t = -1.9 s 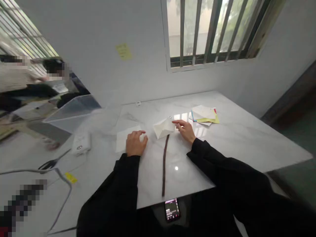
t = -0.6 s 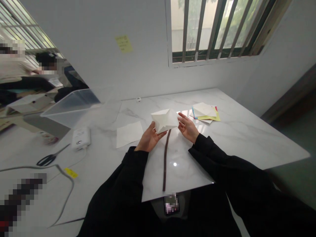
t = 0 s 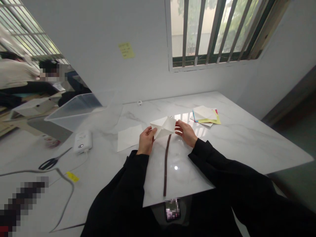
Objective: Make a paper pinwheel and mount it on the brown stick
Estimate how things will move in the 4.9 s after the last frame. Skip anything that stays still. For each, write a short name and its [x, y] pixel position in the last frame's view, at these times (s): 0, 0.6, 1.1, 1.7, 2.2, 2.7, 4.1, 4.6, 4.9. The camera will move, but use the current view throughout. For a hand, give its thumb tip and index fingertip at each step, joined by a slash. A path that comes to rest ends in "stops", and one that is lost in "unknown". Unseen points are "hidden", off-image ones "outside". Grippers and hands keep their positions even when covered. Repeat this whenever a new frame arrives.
folded white paper pinwheel: [164, 126] [165, 131] [165, 135] [167, 137] [167, 137] [167, 137] [168, 130] stops
left hand: [158, 128]/[156, 127] [163, 131]/[163, 129] [164, 131]/[164, 130] [167, 134]/[166, 132] [168, 134]/[166, 132] [168, 135]/[167, 131] [168, 131]/[161, 122] [167, 131]/[162, 126] [167, 132]/[163, 126]
right hand: [178, 120]/[175, 124] [169, 130]/[174, 137] [169, 132]/[170, 136] [168, 134]/[168, 135] [167, 134]/[168, 136] [167, 134]/[168, 135] [168, 130]/[169, 133] stops

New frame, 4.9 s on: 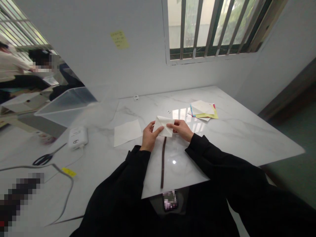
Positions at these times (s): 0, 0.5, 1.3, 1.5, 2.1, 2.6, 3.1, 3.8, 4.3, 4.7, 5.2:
right hand: [166, 125]/[167, 126] [165, 126]/[166, 126] [164, 127]/[170, 129] [165, 125]/[171, 128] [163, 127]/[170, 130] [162, 134]/[165, 134] [164, 131]/[166, 135] [164, 128]/[165, 130] [164, 126]/[164, 128] [166, 124]/[167, 128] [165, 125]/[168, 129]

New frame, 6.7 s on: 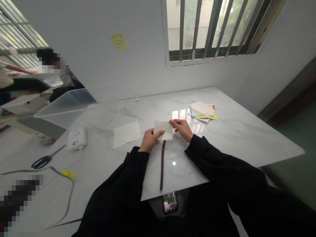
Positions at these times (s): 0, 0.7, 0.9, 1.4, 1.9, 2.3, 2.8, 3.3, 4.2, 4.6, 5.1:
small pushpin: hidden hidden hidden hidden hidden hidden [186, 117] [184, 116] [168, 123] hidden hidden
left hand: [165, 130]/[164, 130] [165, 129]/[163, 129] [167, 130]/[165, 132] [165, 130]/[163, 129] [163, 128]/[163, 128] stops
right hand: [169, 120]/[169, 126] [163, 129]/[163, 128] [164, 130]/[165, 132] [167, 124]/[167, 126] [165, 125]/[165, 127] [167, 123]/[167, 126] [187, 117]/[188, 116] [184, 115]/[184, 116] [168, 121]/[169, 121] [161, 131]/[162, 131] [162, 130]/[162, 130]

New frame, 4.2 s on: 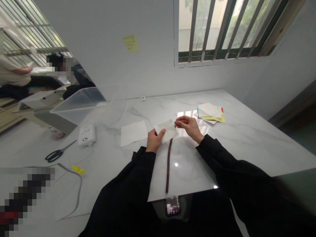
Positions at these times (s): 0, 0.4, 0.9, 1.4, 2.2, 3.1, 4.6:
folded white paper pinwheel: [166, 130] [165, 130] [165, 130] [166, 129] [167, 130] [167, 131] [192, 118]
right hand: [175, 122]/[176, 121] [168, 132]/[168, 131] [168, 131]/[168, 131] [168, 129]/[169, 129] [168, 128]/[169, 127] [168, 129]/[169, 128] [192, 118]/[189, 118]

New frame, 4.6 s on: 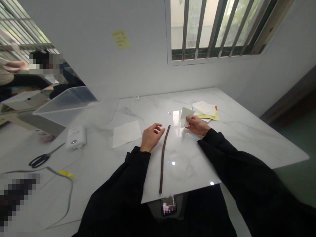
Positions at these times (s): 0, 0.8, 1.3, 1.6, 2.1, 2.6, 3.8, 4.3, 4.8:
folded white paper pinwheel: [187, 117] [178, 126] [178, 128] [178, 128] [174, 129] [176, 123] [171, 118] [165, 114] [162, 114]
brown stick: [162, 158] [153, 151] [155, 150] [155, 151] [155, 153] [156, 151] [160, 157] [164, 152] [165, 151]
small pushpin: hidden hidden hidden hidden hidden hidden [171, 118] [166, 114] [163, 114]
left hand: [166, 129]/[164, 127] [168, 129]/[167, 122] [169, 131]/[172, 128] [170, 132]/[172, 128] [170, 134]/[172, 128] [167, 134]/[168, 130] [166, 137]/[167, 129] [165, 135]/[164, 127] [165, 134]/[163, 126]
right hand: [186, 118]/[183, 117] [177, 125]/[177, 124] [176, 127]/[176, 128] [176, 127]/[177, 128] [175, 128]/[175, 125] [178, 123]/[178, 117] [185, 122]/[179, 120] [182, 124]/[178, 116] [180, 126]/[176, 119]

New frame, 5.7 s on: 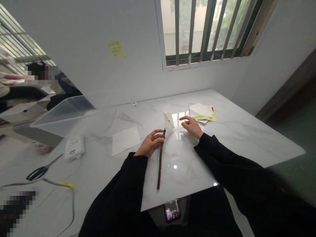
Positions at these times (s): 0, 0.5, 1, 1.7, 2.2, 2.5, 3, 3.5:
brown stick: [160, 159] [159, 158] [159, 160] [158, 160] [156, 162] stops
small pushpin: [169, 121] [167, 119] [166, 120] [169, 121] [175, 125] [171, 123] [168, 120] [168, 120]

